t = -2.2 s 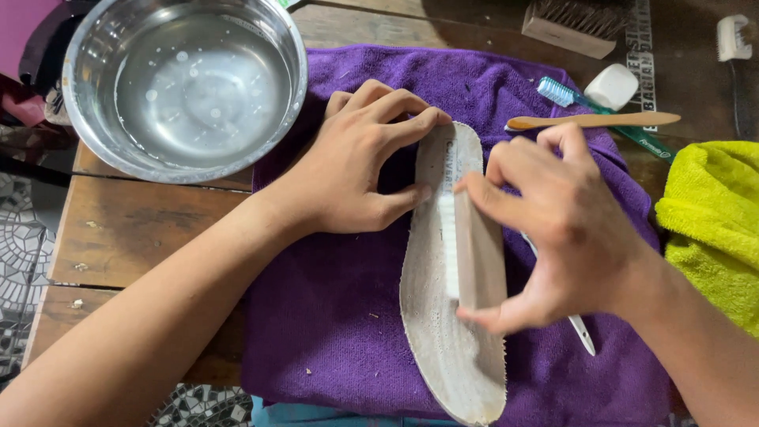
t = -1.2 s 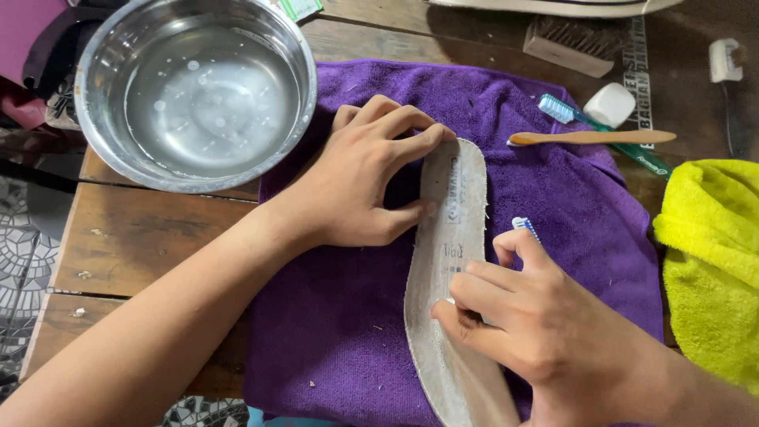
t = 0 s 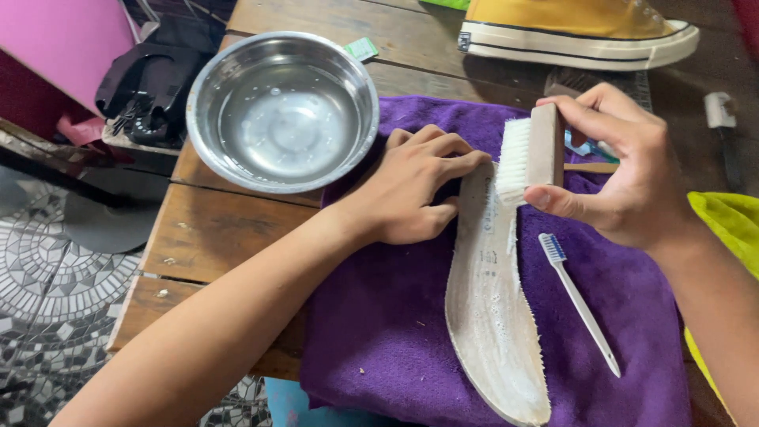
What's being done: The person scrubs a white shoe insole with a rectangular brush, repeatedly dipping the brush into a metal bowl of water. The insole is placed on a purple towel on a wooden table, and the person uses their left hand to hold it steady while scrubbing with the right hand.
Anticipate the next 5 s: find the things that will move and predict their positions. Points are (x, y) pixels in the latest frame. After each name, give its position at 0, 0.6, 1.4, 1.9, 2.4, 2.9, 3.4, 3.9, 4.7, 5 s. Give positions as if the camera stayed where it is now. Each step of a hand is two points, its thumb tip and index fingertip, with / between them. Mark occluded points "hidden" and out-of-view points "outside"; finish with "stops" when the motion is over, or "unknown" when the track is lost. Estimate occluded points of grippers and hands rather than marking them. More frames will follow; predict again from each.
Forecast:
wooden scrub brush with white bristles: (533, 154) (327, 95) (327, 113) (335, 107) (365, 110) (373, 115) (494, 73) (508, 209) stops
left hand: (454, 209)/(490, 165) (479, 200)/(482, 161) (482, 199)/(486, 160) (480, 200)/(478, 161) (478, 201)/(484, 170) (470, 202)/(481, 169) (466, 209)/(492, 153) (449, 213)/(482, 99) stops
right hand: (529, 196)/(538, 108) (319, 154)/(331, 60) (328, 167)/(317, 70) (322, 162)/(337, 81) (347, 156)/(367, 77) (360, 153)/(372, 59) (532, 40)/(506, 93) (495, 266)/(519, 148) (488, 246)/(502, 154) (496, 256)/(505, 157)

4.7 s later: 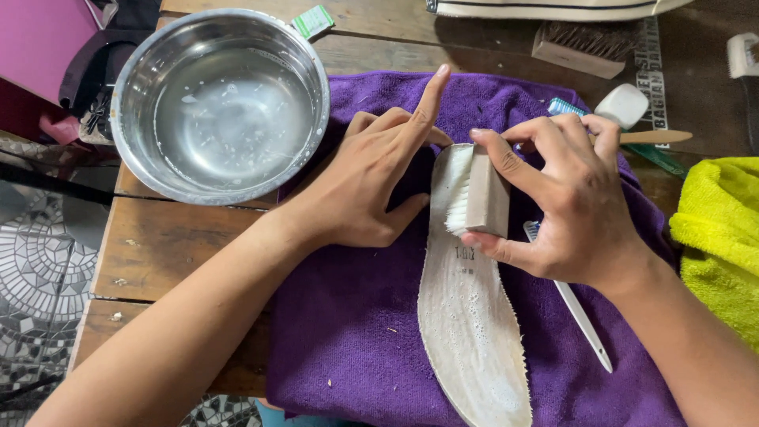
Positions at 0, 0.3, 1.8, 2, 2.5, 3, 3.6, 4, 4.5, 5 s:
wooden scrub brush with white bristles: (479, 193) (482, 197) (474, 178) (467, 208) (462, 178) (468, 222) (479, 175) (510, 175) (507, 273) (490, 318)
white shoe insole: (466, 291) (467, 292) (465, 268) (461, 271) (459, 268) (458, 282) (463, 273) (464, 274) (462, 272) (462, 267)
left hand: (420, 207)/(439, 74) (419, 204)/(444, 75) (429, 199)/(442, 83) (430, 194)/(436, 73) (427, 200)/(435, 73) (434, 199)/(437, 75) (433, 199)/(437, 76) (432, 202)/(459, 91) (444, 219)/(476, 146) (443, 221)/(476, 147)
right hand: (459, 243)/(472, 135) (468, 254)/(475, 139) (454, 236)/(470, 134) (444, 275)/(446, 167) (439, 238)/(449, 138) (452, 284)/(443, 191) (460, 243)/(473, 135) (493, 239)/(510, 144) (494, 336)/(486, 241) (486, 310)/(470, 328)

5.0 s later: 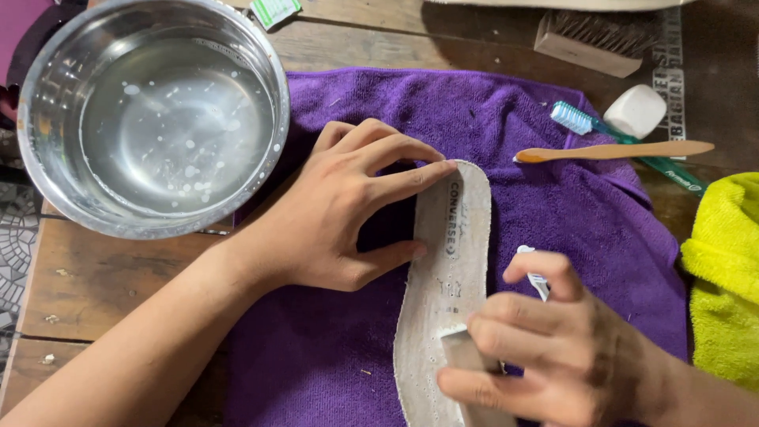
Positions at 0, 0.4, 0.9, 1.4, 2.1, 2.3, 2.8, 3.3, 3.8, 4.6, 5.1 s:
wooden scrub brush with white bristles: (472, 374) (453, 383) (510, 356) (507, 266) (508, 279) (509, 275) (499, 247) (490, 221) (498, 213) (497, 309) (485, 240)
left hand: (423, 253)/(462, 170) (425, 256)/(461, 174) (427, 253)/(463, 171) (427, 255)/(464, 171) (426, 254)/(464, 172) (426, 253)/(464, 171) (425, 255)/(462, 173) (427, 258)/(462, 171) (422, 262)/(456, 118) (424, 255)/(464, 128) (421, 257)/(456, 123)
right hand: (468, 366)/(450, 381) (445, 390)/(434, 410) (504, 410)/(479, 329) (485, 335)/(492, 231) (488, 358)/(477, 241) (491, 355)/(479, 239) (476, 325)/(473, 208) (456, 284)/(474, 167) (461, 286)/(521, 143) (483, 379)/(477, 231) (456, 310)/(490, 181)

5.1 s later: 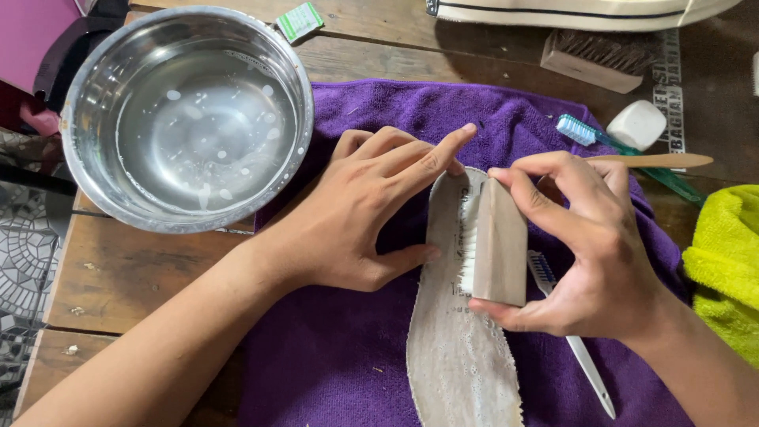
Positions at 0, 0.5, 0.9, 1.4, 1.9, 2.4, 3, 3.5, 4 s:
wooden scrub brush with white bristles: (493, 242) (475, 342) (463, 398) (430, 388) (445, 333) (457, 318) (477, 370) (495, 371) (504, 342)
white shoe insole: (458, 318) (433, 323) (443, 303) (443, 277) (429, 333) (427, 323) (437, 321) (444, 322) (449, 318)
left hand: (431, 258)/(468, 130) (429, 258)/(467, 127) (412, 264)/(466, 126) (415, 264)/(454, 114) (415, 260)/(442, 107) (425, 256)/(446, 108) (420, 262)/(453, 113) (435, 286)/(471, 172) (433, 286)/(470, 172)
right hand: (465, 310)/(499, 186) (463, 410)/(455, 275) outside/(436, 324) outside/(403, 316) (430, 401)/(415, 271) (434, 388)/(427, 257) outside/(453, 302) outside/(470, 303) (487, 406)/(482, 275)

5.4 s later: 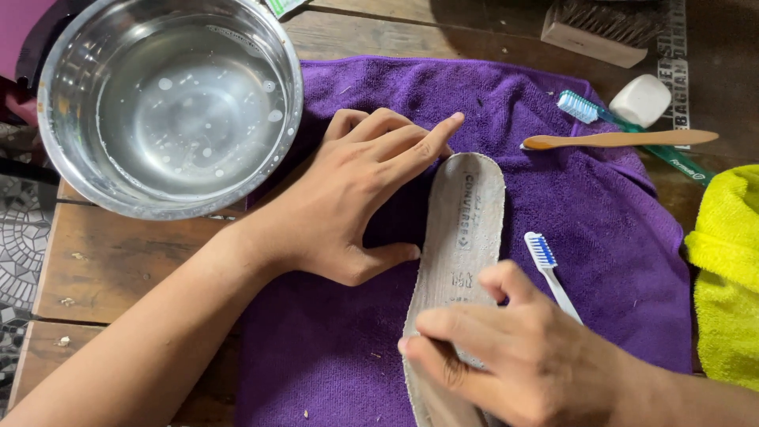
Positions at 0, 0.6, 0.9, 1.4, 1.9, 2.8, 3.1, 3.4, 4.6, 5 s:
wooden scrub brush with white bristles: (446, 397) (478, 291) (429, 407) (429, 398) (452, 372) (464, 301) (469, 304) (497, 201) (475, 288) (476, 270)
white shoe insole: (453, 297) (436, 306) (447, 304) (446, 296) (451, 277) (433, 306) (433, 307) (457, 302) (443, 300) (440, 303)
right hand: (435, 359)/(416, 346) (457, 362)/(457, 224) (419, 372)/(409, 367) (426, 364)/(412, 355) outside/(424, 310) (437, 368)/(441, 235) (445, 361)/(453, 220) (465, 277)/(504, 146) (453, 353)/(453, 218) (450, 343)/(460, 210)

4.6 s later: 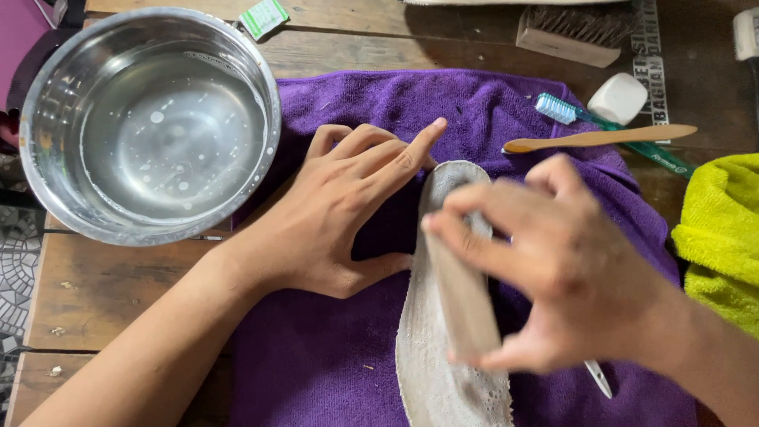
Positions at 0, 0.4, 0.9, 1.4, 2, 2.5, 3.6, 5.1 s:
wooden scrub brush with white bristles: (463, 294) (463, 276) (470, 235) (485, 200) (564, 247) (566, 194) (476, 196) (450, 171)
white shoe insole: (431, 308) (428, 311) (442, 313) (448, 308) (449, 311) (453, 310) (442, 296) (444, 294)
left hand: (412, 267)/(442, 124) (410, 268)/(441, 124) (409, 269)/(444, 125) (411, 269)/(444, 126) (437, 244)/(443, 159) (446, 219)/(458, 170) (410, 227)/(426, 112) (435, 235)/(471, 140)
right hand: (446, 361)/(436, 226) (442, 350)/(442, 218) (441, 305)/(451, 179) (461, 275)/(485, 145) (555, 349)/(539, 153) (569, 288)/(583, 105) (467, 272)/(475, 145) unknown

